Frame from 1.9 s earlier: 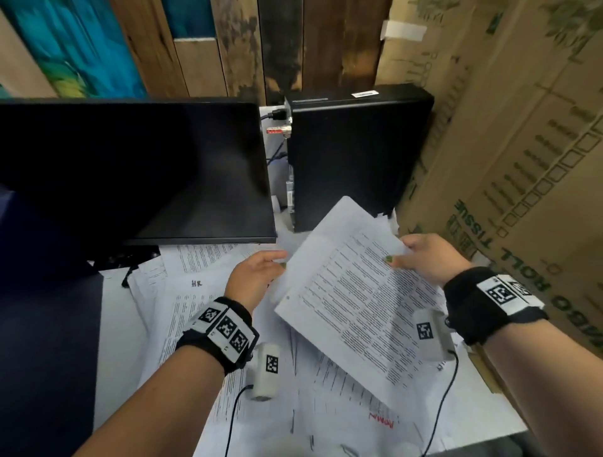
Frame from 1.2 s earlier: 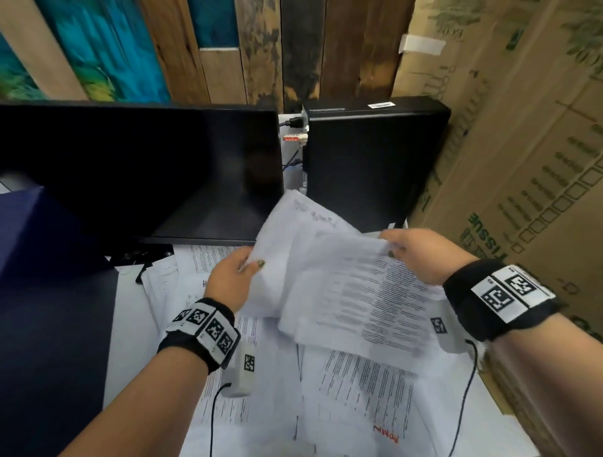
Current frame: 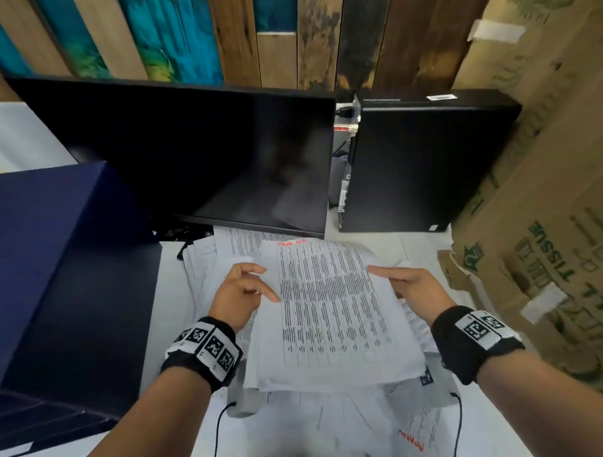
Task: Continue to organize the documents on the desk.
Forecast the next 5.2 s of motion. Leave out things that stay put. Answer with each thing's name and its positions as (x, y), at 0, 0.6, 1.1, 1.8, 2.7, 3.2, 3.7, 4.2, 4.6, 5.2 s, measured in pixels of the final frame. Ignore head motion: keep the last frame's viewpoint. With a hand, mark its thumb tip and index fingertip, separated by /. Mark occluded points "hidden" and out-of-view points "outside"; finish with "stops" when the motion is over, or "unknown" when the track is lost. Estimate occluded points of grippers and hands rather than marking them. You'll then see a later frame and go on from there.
printed sheets with red Task List heading: (334, 313) (401, 341) (377, 314) (377, 314) (377, 314) hidden hidden hidden hidden hidden
paper stack with black HR heading: (247, 335) (247, 335) (242, 330) (235, 326) (211, 315) (338, 333) (373, 340) (359, 324) stops
printed sheet with red Security heading: hidden hidden hidden hidden hidden (245, 339) (253, 345) (261, 366) (249, 360) (247, 363)
lined form with black H.R heading: hidden hidden hidden hidden hidden (262, 260) (262, 260) (249, 276) (251, 279) (244, 280)
left hand: (254, 299)/(277, 299) (223, 308)/(211, 288) (227, 314)/(208, 303) (230, 321)/(220, 310) (191, 294)/(193, 277) (234, 318)/(222, 296) (222, 317)/(211, 300) (230, 334)/(227, 300) (220, 327)/(224, 313) (218, 335)/(216, 318)
right hand: (383, 282)/(367, 272) (458, 334)/(431, 320) (327, 319)/(324, 285) (307, 312)/(327, 293) (286, 304)/(286, 291) (393, 309)/(390, 300) (418, 308)/(432, 282) (310, 271)/(316, 252) (315, 274)/(309, 260) (282, 283)/(280, 288)

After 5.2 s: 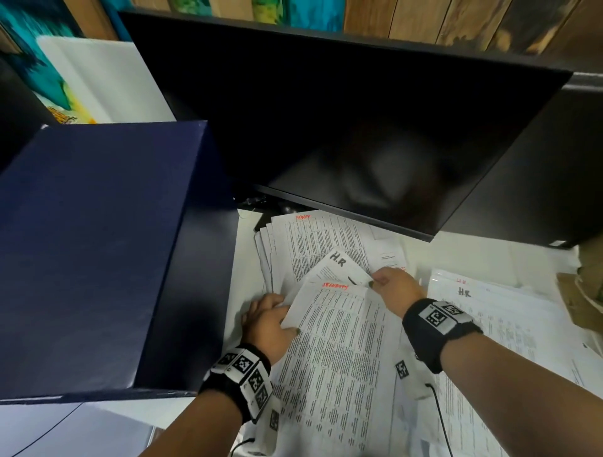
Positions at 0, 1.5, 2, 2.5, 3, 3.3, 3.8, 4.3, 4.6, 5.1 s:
printed sheet with red Security heading: (334, 367) (338, 375) (334, 377) (330, 372) (328, 373) (327, 367) (341, 381) stops
lined form with black H.R heading: (334, 273) (512, 392) (515, 366) stops
bundle of printed sheets with red HR mark: hidden (374, 266) (374, 266) (359, 269) (351, 263) (327, 259) (309, 250) (366, 239) (392, 262) (435, 290)
left hand: (299, 325)/(296, 305) (290, 321)/(293, 300) (285, 324)/(288, 318) (296, 324)/(285, 292) (289, 329)/(289, 309) (288, 324)/(284, 309) (292, 280)/(277, 238) (305, 200)/(301, 182) (332, 204)/(352, 205) (385, 220)/(400, 216)
right hand: (369, 281)/(366, 286) (535, 294)/(521, 299) (410, 296)/(409, 280) (385, 297)/(386, 290) (378, 276)/(386, 265) (369, 295)/(371, 298) (381, 282)/(375, 283) (442, 200)/(432, 198) (445, 195)/(445, 149) (479, 216)/(478, 213)

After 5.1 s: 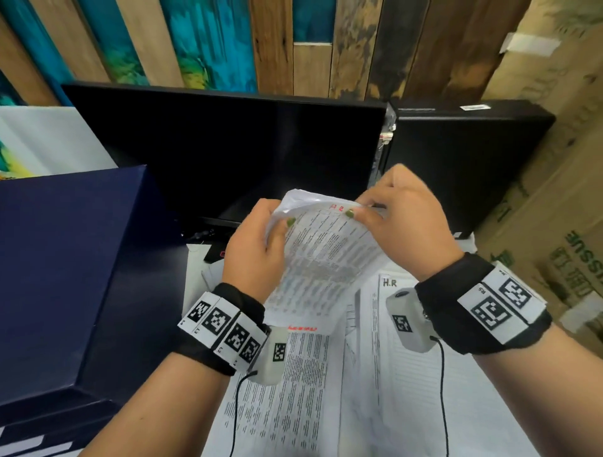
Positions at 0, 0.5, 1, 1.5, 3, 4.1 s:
printed sheet with red Security heading: (292, 391) (292, 391) (292, 391) (292, 391) (274, 380) (262, 389)
bundle of printed sheets with red HR mark: (320, 259) (373, 280) (440, 357) (437, 346) stops
thick bundle of blank-backed printed sheets: hidden hidden (268, 273) (268, 273) (251, 281) (298, 243)
left hand: (286, 218)/(293, 212) (305, 213)/(297, 207) (269, 319)/(243, 293) (256, 311)/(227, 287) (234, 345)/(227, 326) (221, 336)/(220, 328)
right hand: (351, 206)/(354, 205) (419, 245)/(412, 235) (488, 330)/(495, 329) (364, 295)/(357, 280) (287, 307)/(291, 301) (333, 233)/(335, 218)

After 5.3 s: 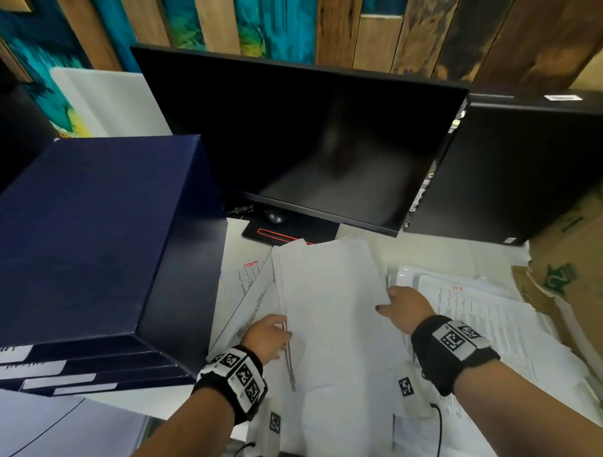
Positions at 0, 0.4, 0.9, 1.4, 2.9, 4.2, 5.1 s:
thick bundle of blank-backed printed sheets: (334, 316) (336, 311) (327, 280) (361, 239) (332, 300) (306, 304) (301, 338)
printed sheet with small red HR heading: hidden hidden hidden hidden (355, 343) (316, 351) (500, 345)
left hand: (289, 334)/(286, 316) (301, 338)/(306, 323) (264, 280)/(281, 272) (266, 280)/(266, 239) (354, 291)/(357, 268) (260, 253)/(272, 240) (250, 292)/(252, 286)
right hand: (379, 303)/(385, 300) (388, 305)/(386, 286) (385, 311)/(368, 286) (428, 204)/(414, 196) (373, 303)/(369, 293) (374, 332)/(373, 304) (514, 253)/(507, 245)

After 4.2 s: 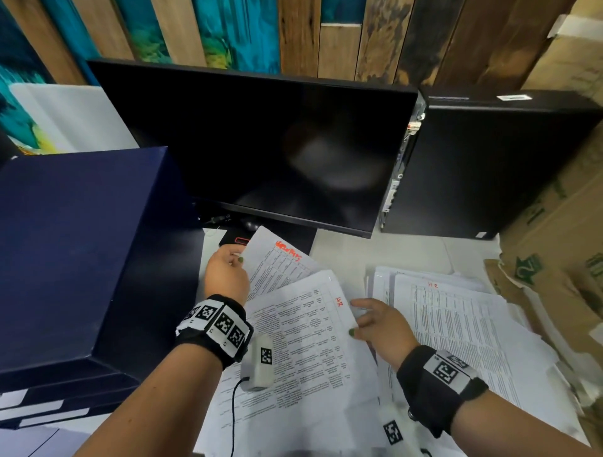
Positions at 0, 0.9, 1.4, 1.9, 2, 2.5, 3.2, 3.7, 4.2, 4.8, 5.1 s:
thick bundle of blank-backed printed sheets: (283, 311) (283, 346) (298, 374) (285, 390) (283, 392) (280, 363) (279, 388) (290, 418) (283, 294) (281, 316) (284, 331)
printed sheet with small red HR heading: (292, 358) (461, 339) (433, 365) (443, 330) stops
printed sheet with red ADMIN heading: hidden hidden hidden (293, 334) (295, 334) (322, 260) (280, 316) (288, 344) (285, 372) (291, 379) (287, 401)
left hand: (233, 262)/(245, 249) (227, 302)/(231, 297) (255, 343)/(262, 332) (242, 346)/(252, 343) (242, 345)/(251, 342) (231, 319)/(237, 305) (235, 292)/(251, 300) (215, 335)/(220, 313) (238, 345)/(236, 320) (254, 347)/(247, 329) (251, 363)/(255, 350)
right hand: (351, 334)/(349, 306) (471, 249)/(466, 241) (401, 284)/(385, 281) (324, 343)/(330, 317) (321, 348)/(327, 330) (362, 243)/(359, 236) (274, 373)/(295, 382) (351, 290)/(347, 281) (338, 302)/(334, 292) (333, 292)/(327, 303) (320, 312)/(321, 295)

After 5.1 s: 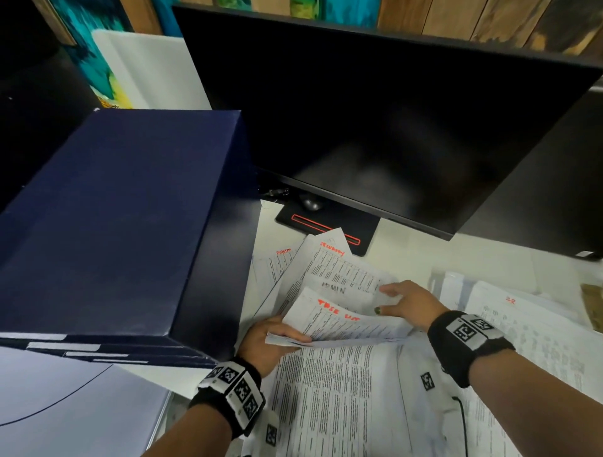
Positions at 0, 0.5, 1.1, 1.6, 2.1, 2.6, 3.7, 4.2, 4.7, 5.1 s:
thick bundle of blank-backed printed sheets: (339, 325) (326, 298) (359, 284) (379, 295) stops
printed sheet with small red HR heading: (537, 363) (537, 363) (523, 397) (550, 403) (550, 427) (538, 402) (548, 414) (558, 417) (540, 408) (556, 421)
printed sheet with red ADMIN heading: (334, 396) (329, 374) (301, 336) (313, 323) stops
left hand: (301, 350)/(309, 340) (290, 324)/(291, 309) (382, 319)/(394, 300) (472, 352)/(483, 334) (482, 365)/(484, 346) (469, 341)/(468, 327) (470, 342)/(499, 317) (481, 359)/(552, 337) (469, 337)/(481, 310) (509, 368)/(577, 336)
right hand: (377, 311)/(379, 292) (391, 287)/(383, 292) (577, 354)/(581, 336) (588, 397)/outside (576, 411)/(587, 407) (575, 388)/(584, 384) (572, 391)/(578, 386) stops

